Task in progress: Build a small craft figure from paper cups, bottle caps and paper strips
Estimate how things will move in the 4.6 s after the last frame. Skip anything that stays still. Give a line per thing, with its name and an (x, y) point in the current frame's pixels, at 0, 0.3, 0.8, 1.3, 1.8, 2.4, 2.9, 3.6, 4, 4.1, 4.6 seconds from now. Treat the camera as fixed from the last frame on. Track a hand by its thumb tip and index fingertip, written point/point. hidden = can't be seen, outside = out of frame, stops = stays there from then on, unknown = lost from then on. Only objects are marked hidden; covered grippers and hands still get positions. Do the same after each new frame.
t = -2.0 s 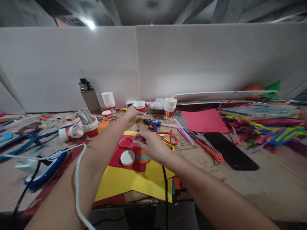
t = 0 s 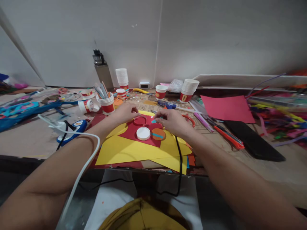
orange paper disc: (158, 134) (158, 134) (158, 134) (158, 134) (158, 134) (159, 135) (159, 135) (149, 109) (147, 108) (147, 108) (144, 107)
small blue paper strip: (158, 135) (158, 135) (158, 135) (158, 135) (154, 137) (166, 122) (166, 121) (159, 131) (160, 134) stops
left hand: (140, 114)/(137, 114) (140, 115)/(136, 116) (140, 114)/(138, 116) (142, 112)/(141, 113) (154, 125)/(155, 125) (157, 136)/(159, 130) (155, 135)/(159, 131) (151, 111)/(146, 109) (147, 106)/(146, 106) (146, 106)/(146, 106) (144, 105)/(142, 104)
right hand: (156, 119)/(154, 120) (158, 120)/(154, 121) (157, 120)/(152, 121) (158, 131)/(158, 130) (159, 136)/(162, 138) (172, 123)/(169, 122) (173, 123)/(169, 122) (165, 130)/(163, 131) (159, 120)/(159, 119) (164, 112)/(164, 113) (172, 107)/(175, 111)

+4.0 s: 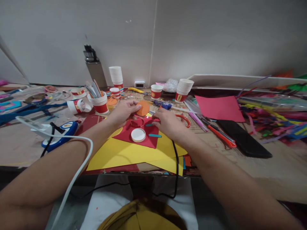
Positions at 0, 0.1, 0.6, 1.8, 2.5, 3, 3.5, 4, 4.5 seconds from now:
orange paper disc: (143, 108) (142, 108) (139, 107) (113, 83) (129, 97) (142, 104) (138, 102) stops
scissors with red and yellow handles: (161, 116) (161, 116) (161, 116) (144, 131) (142, 146) stops
blue hot glue gun: (163, 105) (163, 105) (163, 106) (161, 104) (161, 104) (167, 104) (168, 91) (164, 93) (161, 96)
left hand: (143, 106)/(142, 106) (142, 106)/(141, 106) (140, 105)/(137, 104) (116, 82)/(113, 81) (131, 96)/(130, 94) (145, 104)/(141, 103) (139, 103)/(137, 102) (139, 102)/(138, 102) (140, 103)/(140, 102)
right hand: (154, 120)/(155, 119) (159, 112)/(160, 113) (168, 107)/(171, 111) (153, 139)/(148, 127) (160, 112)/(162, 118) (167, 109)/(168, 110) (164, 103)/(168, 101) (162, 106)/(164, 99) (160, 107)/(160, 95)

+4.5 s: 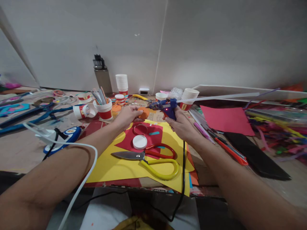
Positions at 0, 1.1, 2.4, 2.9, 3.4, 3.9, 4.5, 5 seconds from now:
orange paper disc: (143, 113) (144, 114) (145, 113) (144, 113) (144, 114) (151, 120) (153, 122) (153, 123)
small blue paper strip: (154, 134) (154, 134) (154, 134) (153, 134) (157, 130) (163, 117) (159, 119) (159, 120)
blue hot glue gun: (167, 107) (166, 108) hidden (163, 114) stops
left hand: (145, 111)/(144, 111) (145, 112)/(145, 111) (147, 112)/(146, 111) (146, 112)/(144, 111) (146, 113)/(146, 112) (152, 121)/(152, 118) (156, 123)/(157, 120) (156, 124)/(157, 121)

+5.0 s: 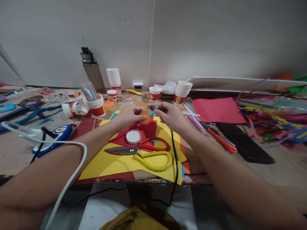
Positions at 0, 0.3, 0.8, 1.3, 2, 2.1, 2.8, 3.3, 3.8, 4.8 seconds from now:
small blue paper strip: (152, 114) (151, 114) (151, 111) (151, 114) (153, 114) (153, 114) (152, 111) (155, 112) (149, 108) (151, 102)
left hand: (149, 118)/(150, 115) (150, 118)/(151, 116) (149, 116)/(150, 113) (150, 119)/(150, 116) (152, 117)/(149, 117) (151, 116)/(149, 117) (150, 115)/(149, 115) (151, 116)/(149, 117) (148, 112)/(147, 114) (151, 108)/(150, 110)
right hand: (155, 110)/(155, 111) (155, 111)/(154, 111) (154, 109)/(155, 111) (154, 112)/(155, 115) (152, 114)/(154, 116) (152, 112)/(154, 115) (150, 114)/(150, 115) (151, 114)/(154, 110) (151, 111)/(156, 104) (151, 112)/(153, 115)

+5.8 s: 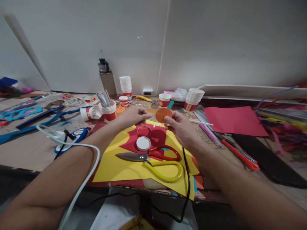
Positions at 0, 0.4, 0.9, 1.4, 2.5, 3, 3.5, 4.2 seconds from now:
orange paper disc: (164, 115) (158, 122) (158, 122) (163, 117) (159, 119) stops
red ring: (143, 131) (142, 131) (149, 122) (156, 119) (157, 117) (159, 120) stops
small blue paper strip: (171, 105) (157, 112) (159, 111) (166, 106) (164, 111) (160, 112) stops
left hand: (154, 119)/(147, 122) (142, 130)/(135, 130) (149, 120)/(147, 123) (158, 116)/(159, 116) (157, 115)/(160, 115) (158, 117)/(161, 116) stops
right hand: (163, 117)/(166, 118) (158, 121)/(163, 124) (159, 121)/(163, 122) (165, 116)/(167, 118) (166, 120)/(164, 122) stops

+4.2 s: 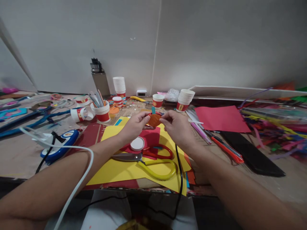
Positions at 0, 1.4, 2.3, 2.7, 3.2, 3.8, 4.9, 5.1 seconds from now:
orange paper disc: (153, 120) (152, 120) (145, 116) (143, 116) (142, 114) (136, 111) (138, 113) (139, 113)
red ring: (153, 120) (152, 120) (145, 116) (143, 116) (142, 114) (136, 111) (138, 113) (139, 113)
small blue paper strip: (153, 111) (148, 110) (140, 107) (138, 106) (137, 106) (131, 104) (133, 105) (134, 105)
small blue paper strip: (157, 148) (157, 148) (157, 148) (157, 148) (157, 148) (157, 148) (151, 147) (151, 134)
blue hot glue gun: (160, 114) (160, 114) (160, 114) (160, 114) (164, 119) stops
left hand: (153, 116)/(155, 116) (154, 118)/(155, 118) (144, 114)/(144, 113) (142, 114)/(143, 113) (140, 112)/(139, 111) (136, 110)/(134, 108) (138, 111)/(137, 110) (139, 111)/(138, 111)
right hand: (161, 119)/(161, 121) (158, 119)/(161, 119) (155, 121)/(157, 122) (156, 121)/(157, 122) (165, 115)/(165, 116) (157, 143)/(156, 141) (155, 145)/(157, 147) (155, 135)/(152, 133)

